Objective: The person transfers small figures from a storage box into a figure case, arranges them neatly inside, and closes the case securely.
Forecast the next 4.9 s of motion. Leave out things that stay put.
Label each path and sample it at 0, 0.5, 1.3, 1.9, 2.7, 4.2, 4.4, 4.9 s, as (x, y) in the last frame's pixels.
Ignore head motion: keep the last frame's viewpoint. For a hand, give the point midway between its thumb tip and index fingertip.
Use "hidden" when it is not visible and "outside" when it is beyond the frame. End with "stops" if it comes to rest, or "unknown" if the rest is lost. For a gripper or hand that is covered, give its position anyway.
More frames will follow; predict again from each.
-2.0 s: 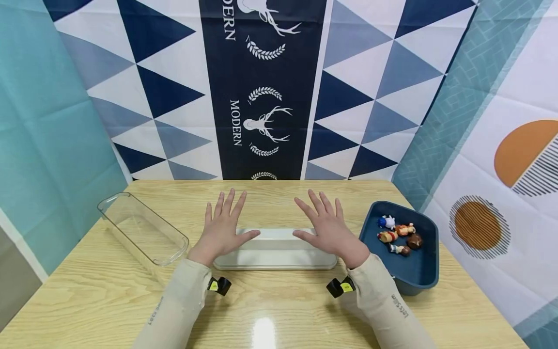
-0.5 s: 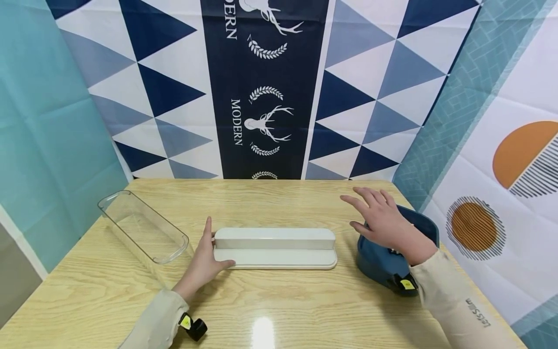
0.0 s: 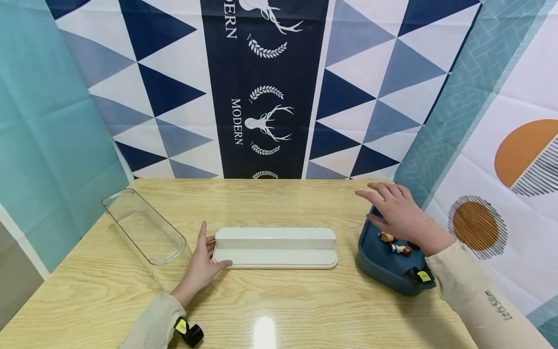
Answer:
white and blue figurine: (387, 222) (387, 222) (387, 222) (387, 222) (380, 225) (380, 186) (374, 187) (352, 195)
right hand: (371, 206) (383, 204) (391, 212) (392, 220) (391, 222) (390, 183) (386, 184) (368, 192)

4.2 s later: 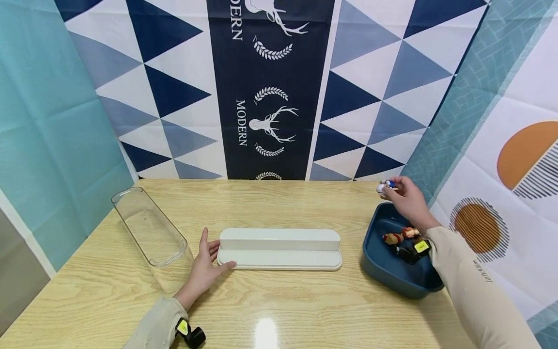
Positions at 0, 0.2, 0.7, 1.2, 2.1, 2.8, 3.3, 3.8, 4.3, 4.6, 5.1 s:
white and blue figurine: (386, 186) (381, 187) (359, 194) (335, 204) (304, 221) (280, 235) (266, 239) (259, 242) (251, 248) (247, 249) (246, 250)
right hand: (395, 184) (391, 185) (373, 193) (347, 200) (313, 220) (291, 236) (276, 240) (264, 243) (256, 250) stops

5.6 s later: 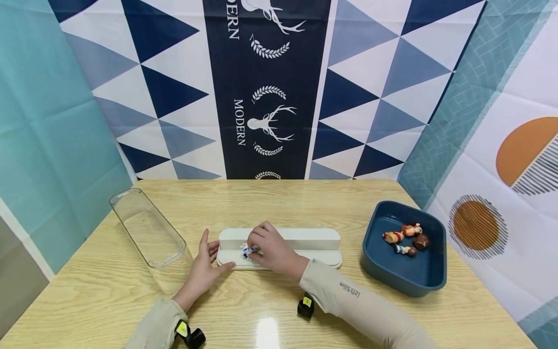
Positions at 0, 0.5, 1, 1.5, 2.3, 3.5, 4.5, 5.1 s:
right hand: (258, 252) (258, 251) (270, 254) (287, 249) (313, 227) (365, 206) (390, 222) (392, 230)

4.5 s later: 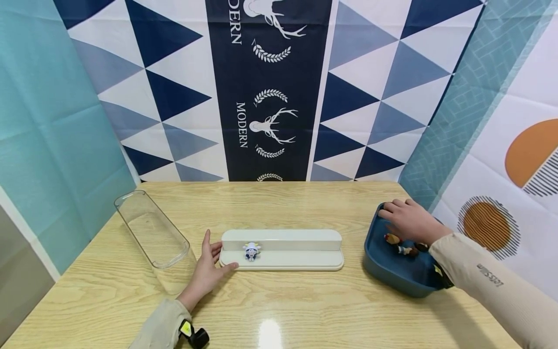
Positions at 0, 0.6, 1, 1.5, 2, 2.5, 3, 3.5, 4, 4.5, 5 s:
golden-haired figurine in red: (393, 238) (393, 238) (393, 238) (392, 234) (393, 232) (391, 212) (384, 199) (369, 196) (363, 195) (352, 197) (341, 202)
right hand: (391, 222) (393, 231) (397, 235) (399, 235) (400, 235) (399, 216) (391, 202) (376, 199) (370, 197) (359, 200) (346, 205)

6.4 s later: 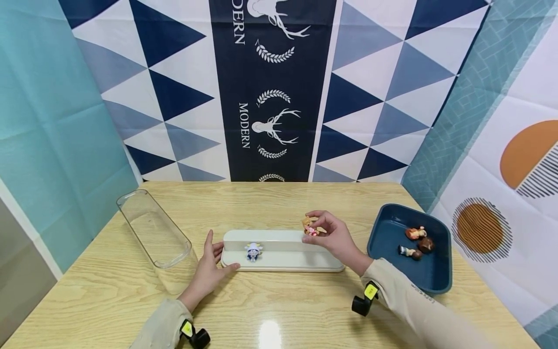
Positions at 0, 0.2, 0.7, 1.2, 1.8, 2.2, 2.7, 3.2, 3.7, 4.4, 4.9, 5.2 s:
golden-haired figurine in red: (310, 227) (304, 231) (293, 235) (288, 237) (281, 243) (279, 248) stops
right hand: (317, 233) (311, 237) (303, 242) (297, 243) (287, 242) (284, 249) (282, 254) stops

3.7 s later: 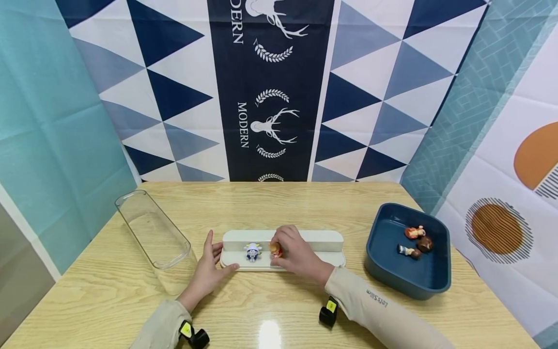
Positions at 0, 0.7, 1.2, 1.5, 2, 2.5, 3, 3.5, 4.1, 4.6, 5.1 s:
right hand: (280, 255) (281, 257) (282, 257) (282, 257) (286, 253) (300, 241) (321, 231) (350, 218) (376, 214) (395, 215) (402, 227)

